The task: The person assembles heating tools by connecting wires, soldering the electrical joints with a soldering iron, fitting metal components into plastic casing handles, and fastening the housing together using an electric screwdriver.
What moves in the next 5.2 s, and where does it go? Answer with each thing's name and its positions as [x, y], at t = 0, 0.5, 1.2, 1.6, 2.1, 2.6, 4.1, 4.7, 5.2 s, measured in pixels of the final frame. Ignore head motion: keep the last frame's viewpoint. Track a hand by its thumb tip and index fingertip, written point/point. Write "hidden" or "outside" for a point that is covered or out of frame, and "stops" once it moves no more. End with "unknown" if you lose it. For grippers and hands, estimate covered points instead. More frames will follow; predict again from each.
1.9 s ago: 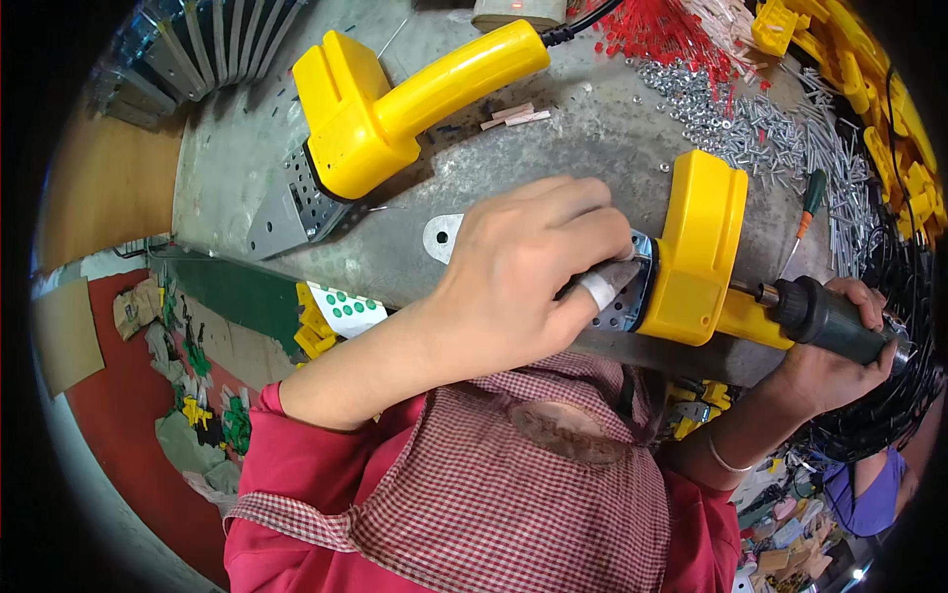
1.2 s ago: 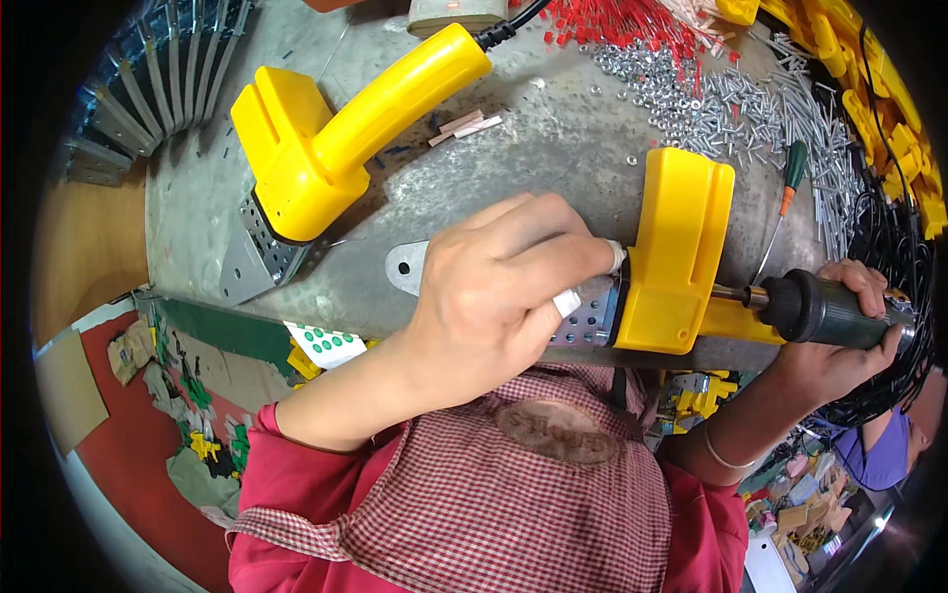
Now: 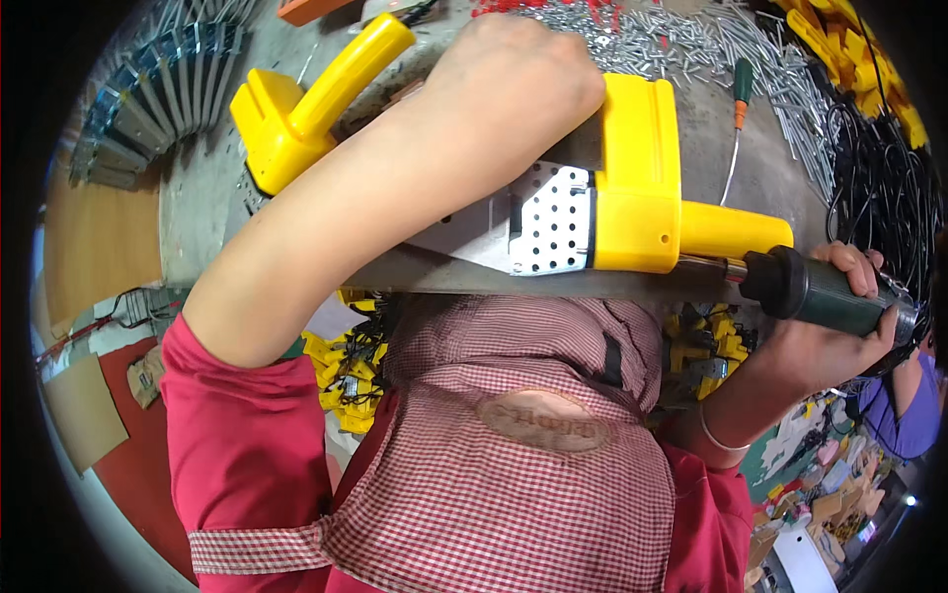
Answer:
yellow half casing with metal heating plate: [600, 222] [584, 220] [598, 220] [591, 222] [684, 262] [511, 200] stops
assembled yellow heating tool with cord: [281, 145] [281, 145] [281, 145] [281, 145] [281, 145] [281, 145] [281, 145] [272, 135] [308, 345]
dark electric screwdriver: [822, 292] [805, 290] [807, 293] [810, 295] [870, 247] stops
left hand: [541, 91]/[550, 75] [529, 268]/[510, 256] [540, 272]/[547, 249] [534, 270]/[552, 246] [534, 314]/[556, 221] [307, 324]/[290, 294] [253, 303]/[231, 288] [333, 161]/[301, 90] [362, 357]/[346, 327]
right hand: [891, 315]/[878, 262] [881, 311]/[867, 270] [875, 316]/[866, 272] [880, 311]/[870, 272] [898, 329]/[899, 269] [648, 178]/[644, 148] [290, 67]/[306, 56] outside [305, 95]/[333, 16]

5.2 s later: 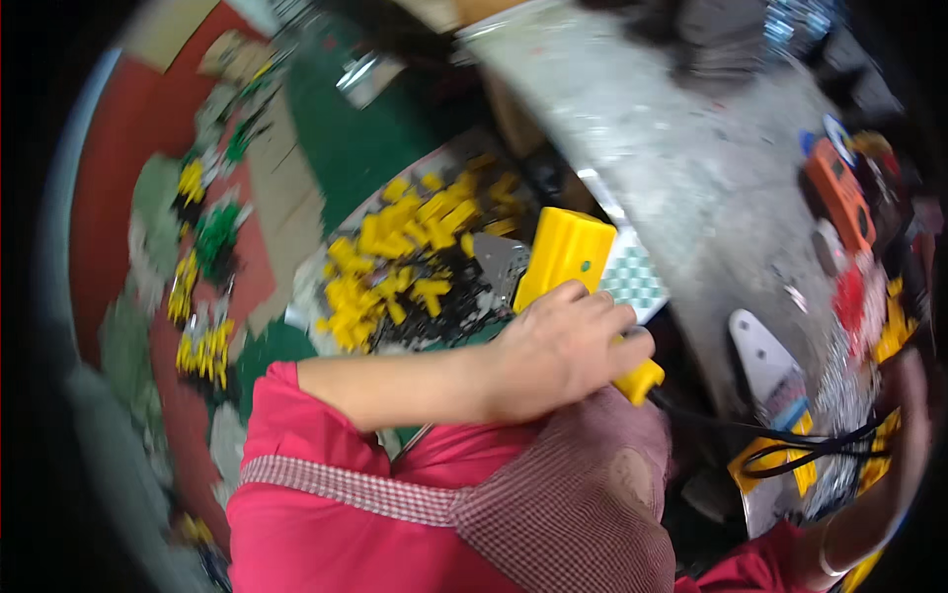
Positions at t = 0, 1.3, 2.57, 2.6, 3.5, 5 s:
black power cord with blue and brown leads: hidden hidden [796, 521] [788, 516] [828, 492] [826, 494]
left hand: [605, 362]/[636, 341] [691, 503]/[740, 474] [702, 472]/[728, 451] [691, 456]/[729, 442] [789, 298]/[809, 302] [815, 393]/[849, 356]
right hand: [865, 376]/[874, 335] [831, 556]/[837, 550] unknown

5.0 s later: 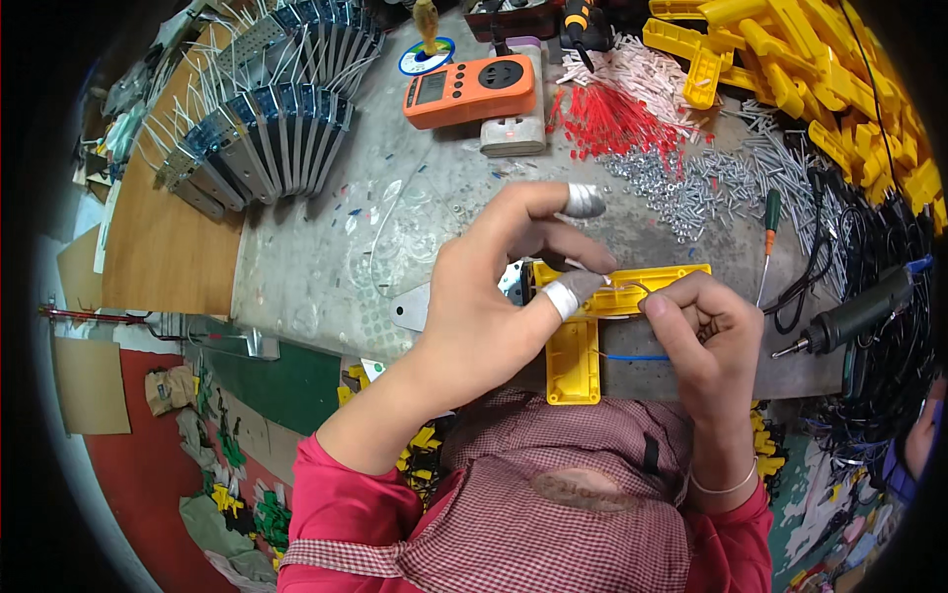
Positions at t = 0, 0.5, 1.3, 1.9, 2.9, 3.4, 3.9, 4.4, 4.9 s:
black power cord with blue and brown leads: [788, 304] [790, 299] [749, 316] [789, 302] [789, 315] [787, 312] [792, 313] [787, 316] [773, 316]
white insulating sleeve: [588, 273] [591, 293] [650, 348] [694, 295] [714, 316] [683, 306] [693, 303] [671, 325] [685, 331]
white insulating sleeve: hidden hidden hidden hidden [615, 289] [612, 294] [673, 337] hidden hidden
left hand: [588, 282]/[572, 203] [595, 307]/[572, 229] [608, 331]/[629, 254] [571, 242]/[576, 184] [630, 302]/[595, 198] [627, 314]/[601, 215] [645, 340]/[647, 219] [572, 299]/[569, 223] [423, 289]/[457, 233]
right hand: [650, 301]/[654, 317] [644, 320]/[649, 329] [616, 380]/[632, 319] [668, 311]/[671, 304] [658, 325]/[660, 312] [658, 345]/[671, 338] [674, 367]/[691, 350] [651, 335]/[660, 336] [666, 342]/[643, 331]

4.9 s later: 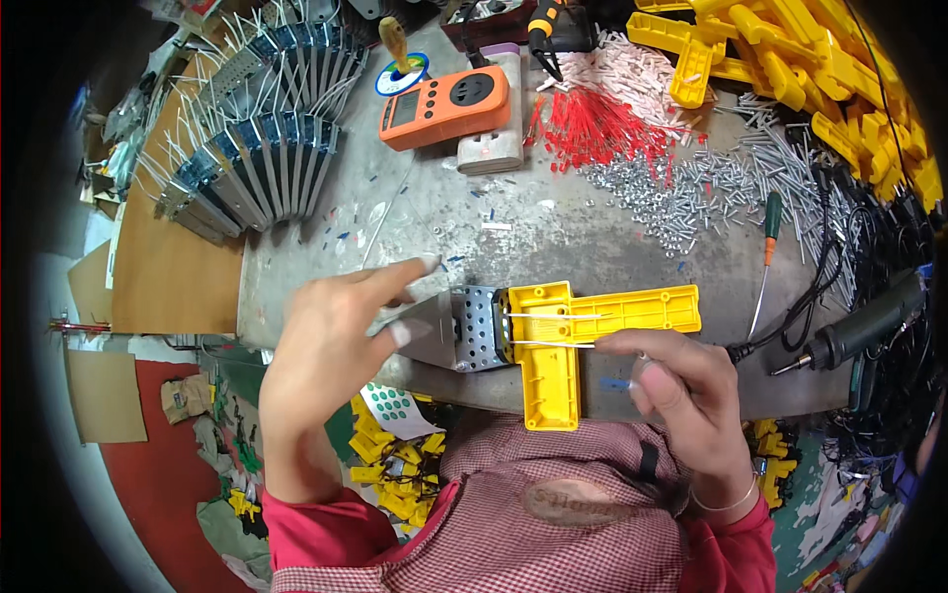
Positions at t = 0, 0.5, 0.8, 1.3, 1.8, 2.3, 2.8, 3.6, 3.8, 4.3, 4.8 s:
black power cord with blue and brown leads: [763, 341] [771, 339] [767, 346] [826, 350] [763, 332] [758, 330] [741, 347] [746, 343] [740, 345] [736, 336] [729, 336]
white insulating sleeve: [664, 357] [679, 364] [680, 358] [684, 347] [688, 334] [695, 363] hidden hidden hidden hidden hidden
white insulating sleeve: hidden hidden hidden hidden [698, 356] [706, 381] hidden hidden hidden hidden hidden
red indicator light with leads: hidden hidden [530, 125] [522, 130] [644, 292] [531, 349] [484, 318] [583, 347] [567, 341] [527, 325] hidden
left hand: [398, 316]/[427, 260] [534, 180]/[550, 147] [500, 234]/[517, 181] [511, 240]/[525, 193] [572, 337]/[594, 262] [560, 360]/[561, 256] [499, 318]/[513, 241] [562, 347]/[592, 272] [559, 344]/[586, 270] [556, 340]/[546, 238] [549, 351]/[596, 269]
right hand: [641, 371]/[620, 357] [622, 383]/[650, 370] [651, 351]/[643, 359] [836, 358]/[799, 341] [613, 318]/[624, 304] [621, 353]/[632, 342] [583, 365]/[588, 353] [614, 353]/[619, 342] [632, 336]/[625, 350] [600, 352]/[597, 325] [596, 349]/[602, 342]

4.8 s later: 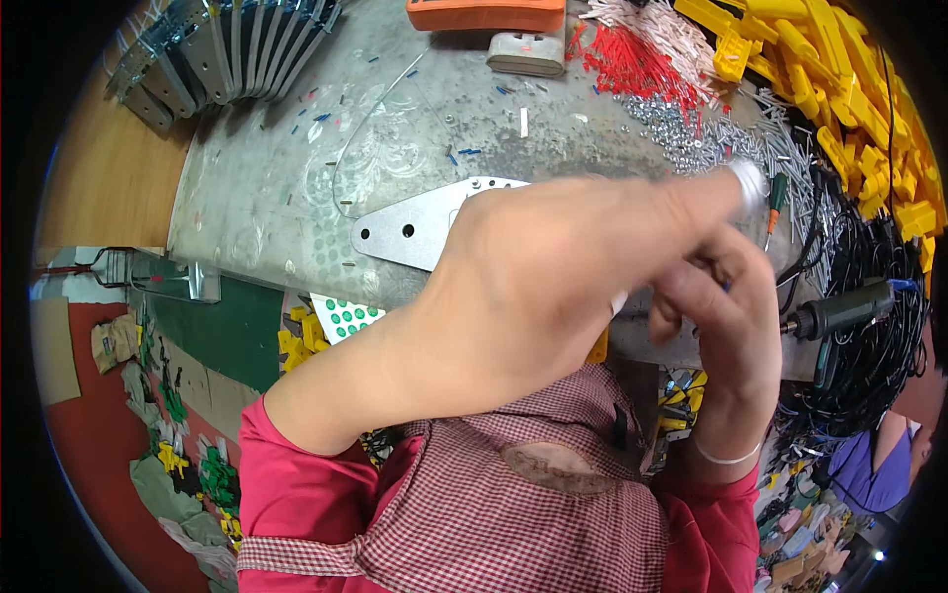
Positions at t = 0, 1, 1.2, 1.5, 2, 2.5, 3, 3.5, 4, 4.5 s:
black power cord with blue and brown leads: [792, 270] [780, 282] [784, 281] [787, 276] [787, 273] [787, 273] [787, 273] [797, 277] [800, 269] [809, 279]
red indicator light with leads: hidden hidden [598, 274] [596, 240] [616, 273] [636, 230] [621, 285] [612, 302] hidden hidden
left hand: [614, 259]/[721, 168] [599, 269]/[717, 207] [603, 279]/[682, 154] [598, 249]/[631, 116] [600, 213]/[639, 120] [609, 223]/[645, 131] [604, 233]/[662, 143] [611, 251]/[660, 153] [603, 261]/[714, 199] [611, 276]/[702, 221]
right hand: [660, 266]/[655, 263] [647, 291]/[645, 277] [641, 301]/[659, 292] [655, 326]/[665, 289] [642, 261]/[662, 256] [664, 240]/[672, 224] [656, 346]/[682, 302] [649, 274]/[653, 259] [653, 260]/[651, 256] [641, 278]/[641, 262]

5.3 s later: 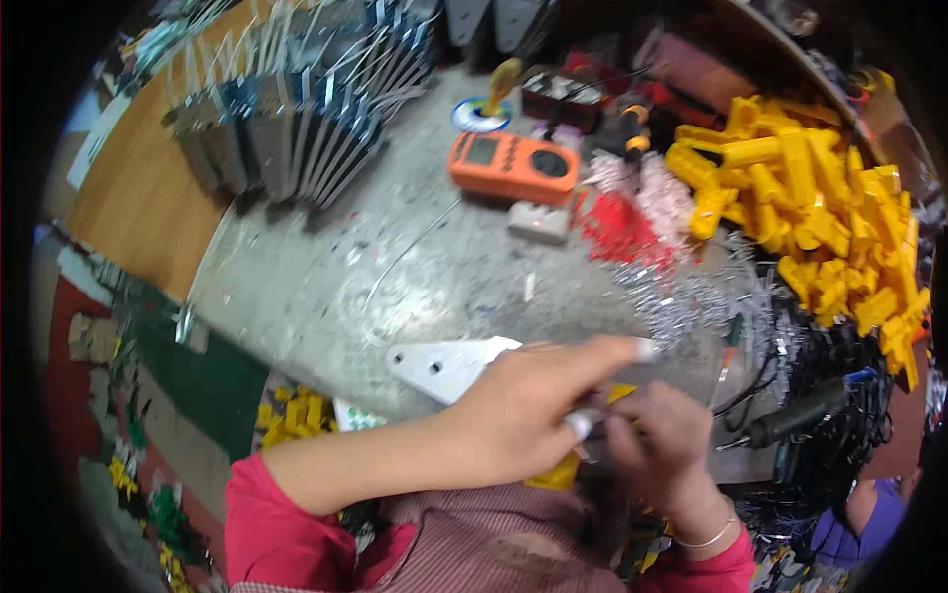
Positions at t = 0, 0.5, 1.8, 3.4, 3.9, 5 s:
black power cord with blue and brown leads: [733, 408] [693, 433] stops
black and orange soldering iron: [634, 127] [634, 127] [702, 118] [775, 405] [784, 445] [752, 448]
strand of solder wire: [400, 255] [410, 251] [391, 235] [525, 281] [516, 295] [460, 278]
left hand: [595, 418]/[640, 343] [362, 331]/[391, 299] [411, 324]/[445, 297] [562, 404]/[626, 383] [531, 435]/[606, 410] [418, 330]/[483, 281]
right hand: [612, 423]/[620, 410] [682, 390]/[681, 387] [674, 127]/[681, 106] [826, 375]/[796, 355] [835, 414]/[806, 391] [804, 422]/[778, 402]

